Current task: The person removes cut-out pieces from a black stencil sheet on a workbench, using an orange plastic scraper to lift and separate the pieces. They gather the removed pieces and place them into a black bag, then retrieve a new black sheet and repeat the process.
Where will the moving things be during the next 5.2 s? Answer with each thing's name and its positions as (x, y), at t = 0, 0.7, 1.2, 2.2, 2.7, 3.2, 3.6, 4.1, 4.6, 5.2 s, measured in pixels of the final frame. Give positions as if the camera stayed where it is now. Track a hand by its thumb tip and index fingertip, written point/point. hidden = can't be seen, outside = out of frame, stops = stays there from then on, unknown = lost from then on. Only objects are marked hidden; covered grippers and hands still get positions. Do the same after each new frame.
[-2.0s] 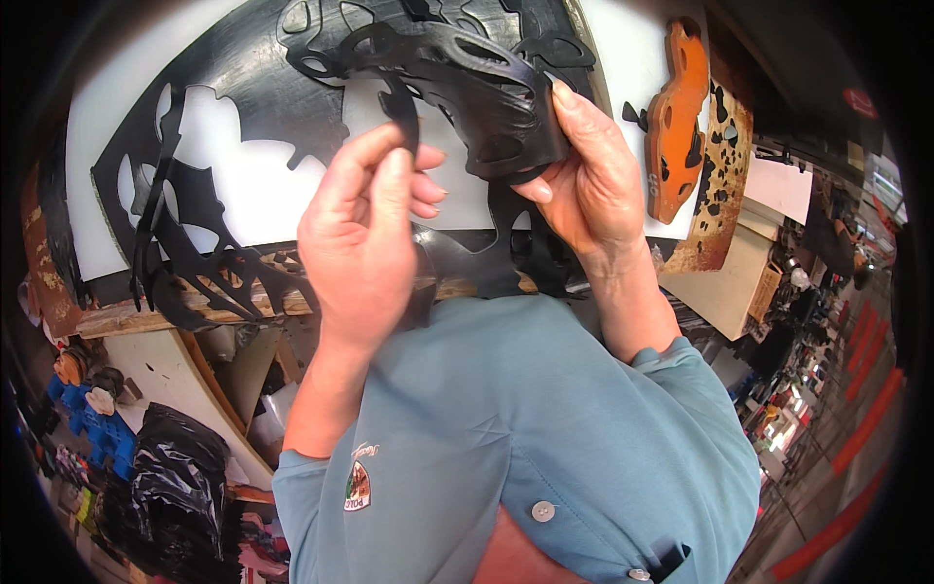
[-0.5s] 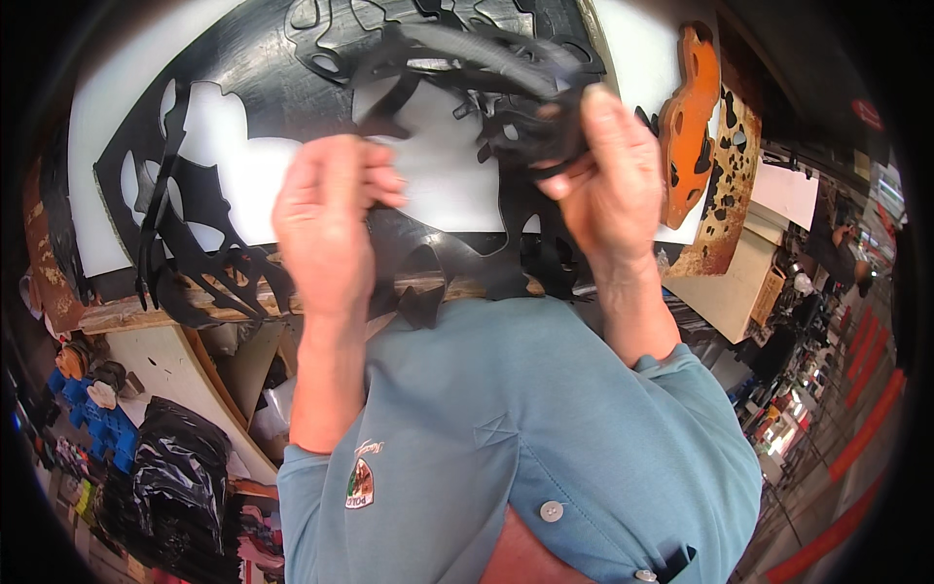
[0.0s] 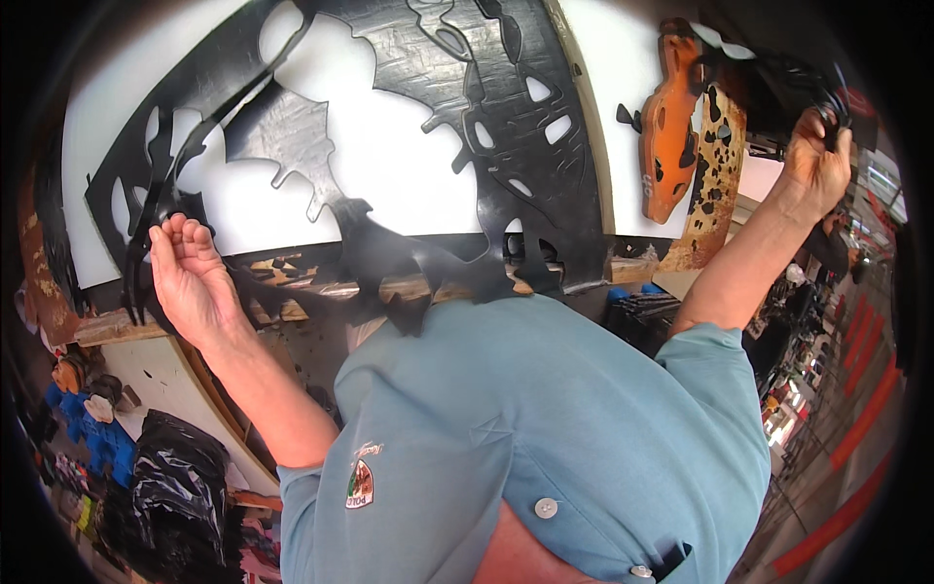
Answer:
bunch of black cut-out pieces: (788, 76) (490, 133) (519, 112) (558, 109) (534, 117) (515, 109) (524, 111) (518, 108) (550, 81) (523, 108)
black stencil sheet with holes: (299, 139) (348, 120) (348, 120) (348, 120) (348, 120) (348, 120) (348, 120) (348, 120) (348, 120) (326, 132)
left hand: (150, 234)/(167, 223) (467, 201)/(447, 184) (479, 193)/(469, 178) (412, 129)/(451, 150) (565, 206)/(525, 175) (525, 195)/(517, 181) (521, 200)/(537, 179) (523, 158)/(504, 176) (515, 172)/(495, 170) (487, 165)/(474, 204)
right hand: (847, 128)/(840, 112) (552, 218)/(562, 176) (596, 178)/(591, 166) (645, 124)/(598, 132) (604, 159)/(568, 177) (569, 166)/(555, 171) (579, 158)/(560, 170) (570, 153)/(552, 169) (649, 128)/(609, 135) (599, 137)/(567, 157)

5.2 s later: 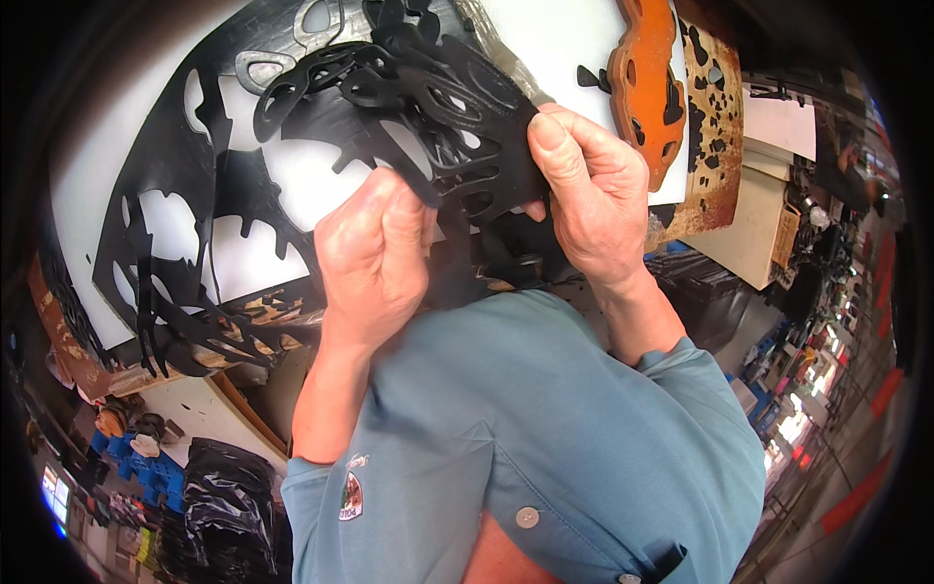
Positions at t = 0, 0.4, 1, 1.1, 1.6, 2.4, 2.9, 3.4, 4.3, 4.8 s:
bunch of black cut-out pieces: (438, 109) (746, 51) outside (154, 151) (259, 264) (227, 276) (230, 272) (222, 268) (242, 258) (229, 285)
black stencil sheet with holes: (255, 190) (268, 189) (278, 206) stops
left hand: (409, 183)/(418, 220) (158, 267)/(190, 286) (167, 371)/(220, 234) (170, 376)/(252, 239) (290, 354)/(311, 322) (240, 380)/(251, 350) (240, 372)/(249, 342) (248, 363)/(256, 343) (241, 352)/(246, 322) (223, 374)/(230, 328)
right hand: (532, 119)/(505, 148) (784, 97)/(765, 85) unknown

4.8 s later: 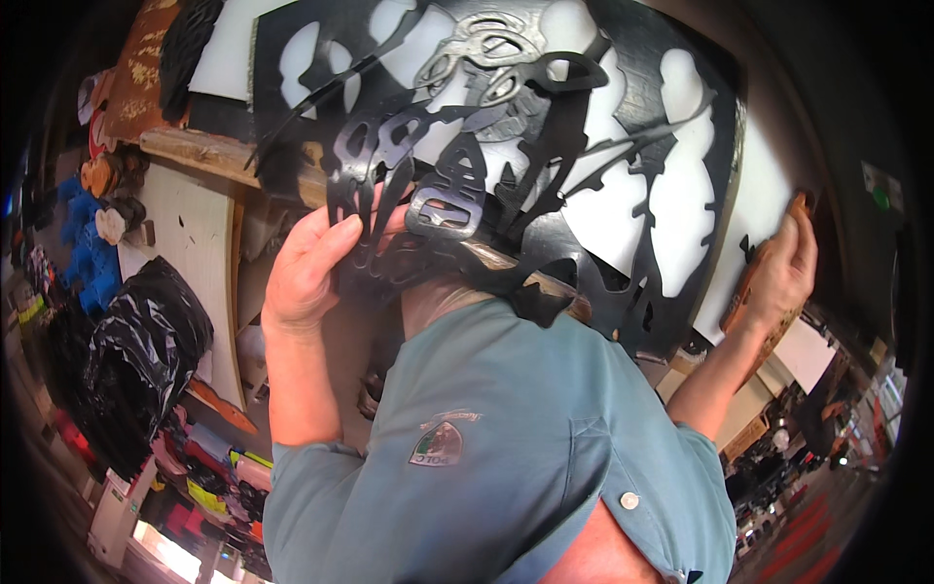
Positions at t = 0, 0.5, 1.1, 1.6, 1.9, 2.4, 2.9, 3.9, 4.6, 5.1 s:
bunch of black cut-out pieces: (438, 153) (441, 147) (467, 135) (456, 140) (465, 138) (455, 139) (455, 149) (457, 142) (464, 141) (474, 144)
left hand: (349, 220)/(385, 187) (338, 214)/(378, 184) (348, 208)/(400, 148) (339, 192)/(388, 125) (365, 204)/(422, 139) (402, 216)/(443, 156) (369, 196)/(420, 133) (383, 183)/(417, 127) (415, 197)/(441, 151) (384, 194)/(464, 176)
right hand: (789, 222)/(797, 211) (667, 189)/(670, 174) (505, 275)/(537, 203) (516, 262)/(561, 243) (537, 255)/(583, 209) (507, 229)/(531, 198) (507, 205)/(529, 171) (798, 176)/(801, 164) (621, 189)/(640, 172) (489, 208)/(482, 154)

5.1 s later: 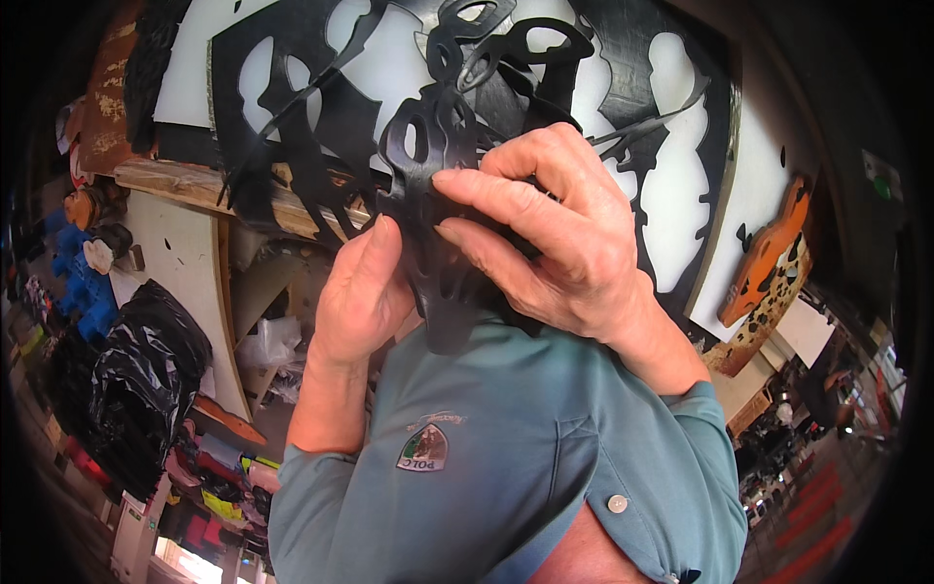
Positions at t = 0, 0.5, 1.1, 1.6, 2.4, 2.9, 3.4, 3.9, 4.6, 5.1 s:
bunch of black cut-out pieces: (445, 161) (388, 105) (147, 50) (157, 32) stops
black stencil sheet with holes: (511, 117) (511, 117) (511, 117) (511, 117) (559, 154) (557, 154) (551, 154) (504, 171) (484, 163) (479, 166)
orange sole-shaped cutting die: (766, 255) (766, 255) (766, 255) (766, 255) (767, 223) (791, 318) (772, 280) (741, 201) (690, 165) (690, 165)
left hand: (355, 223)/(438, 193) (286, 123)/(354, 88) (112, 87)/(129, 75) (104, 113)/(99, 121) (403, 51)/outside (372, 85)/(364, 35) (379, 87)/(373, 38) (297, 111)/(300, 74) (288, 131)/(288, 94) (290, 132)/(291, 95)
right hand: (467, 227)/(453, 176) (663, 114)/(657, 103) (640, 118)/(636, 109) (631, 118)/(628, 107) (716, 244)/(769, 240) (782, 368)/(798, 314) (786, 325)/(779, 259) (695, 258)/(736, 207) (779, 199)/(793, 191) (758, 190)/(770, 171)

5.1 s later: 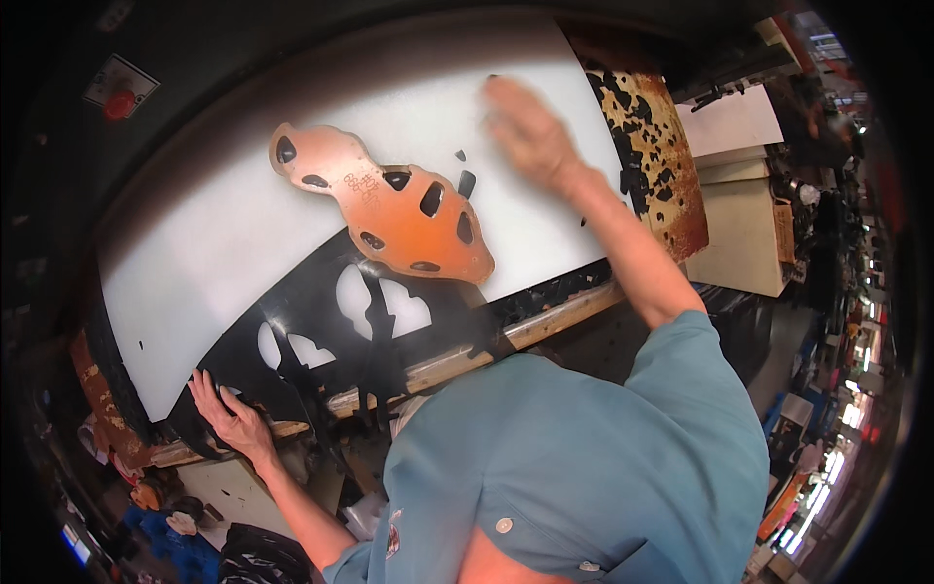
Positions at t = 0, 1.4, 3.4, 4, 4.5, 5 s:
black stencil sheet with holes: (321, 328) (326, 321) (343, 313) (334, 326) (407, 419) (479, 430)
left hand: (219, 390)/(204, 371) (226, 379)/(208, 362) (280, 363)/(227, 356) (240, 401)/(217, 389) (310, 445)/(307, 446) (428, 431)/(423, 430)
right hand: (492, 118)/(483, 92) (550, 110)/(540, 102) (449, 297)/(432, 271) (472, 364)/(471, 359) (510, 463)/(509, 459) (562, 482)/(563, 480)

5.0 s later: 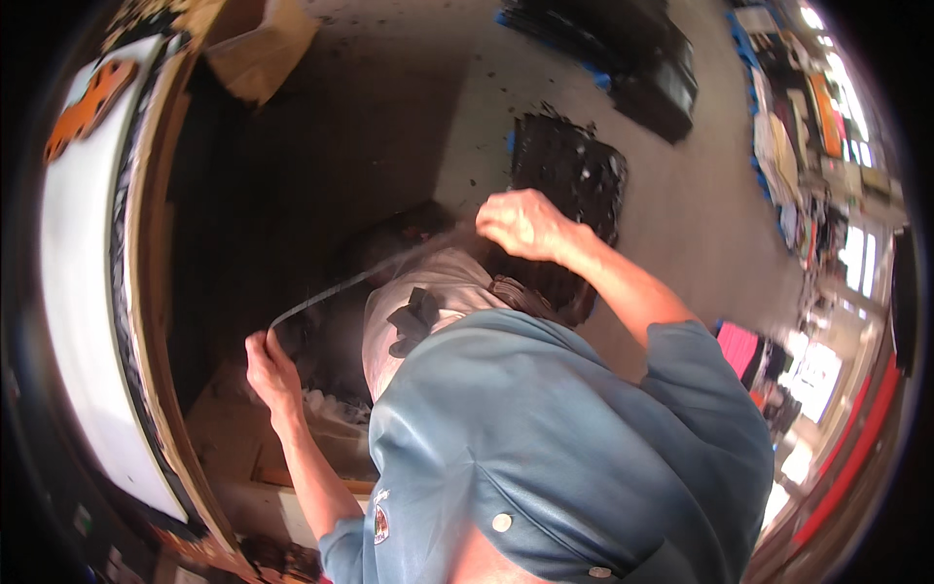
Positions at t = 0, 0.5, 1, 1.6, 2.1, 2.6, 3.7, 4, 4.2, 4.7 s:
black stencil sheet with holes: (372, 270) (623, 123) (625, 207) (560, 213) stops
black plastic bag: outside outside outside outside outside outside outside outside outside (394, 581)
left hand: (270, 329)/(267, 332) (589, 26)/(568, 17) (601, 282)/(598, 276) (487, 253)/(482, 252) unknown
right hand: (487, 229)/(487, 224) (756, 149)/(762, 143) (703, 317)/(703, 311) (564, 283)/(562, 276) (490, 214)/(481, 200) (368, 339)/(363, 330) outside outside stops

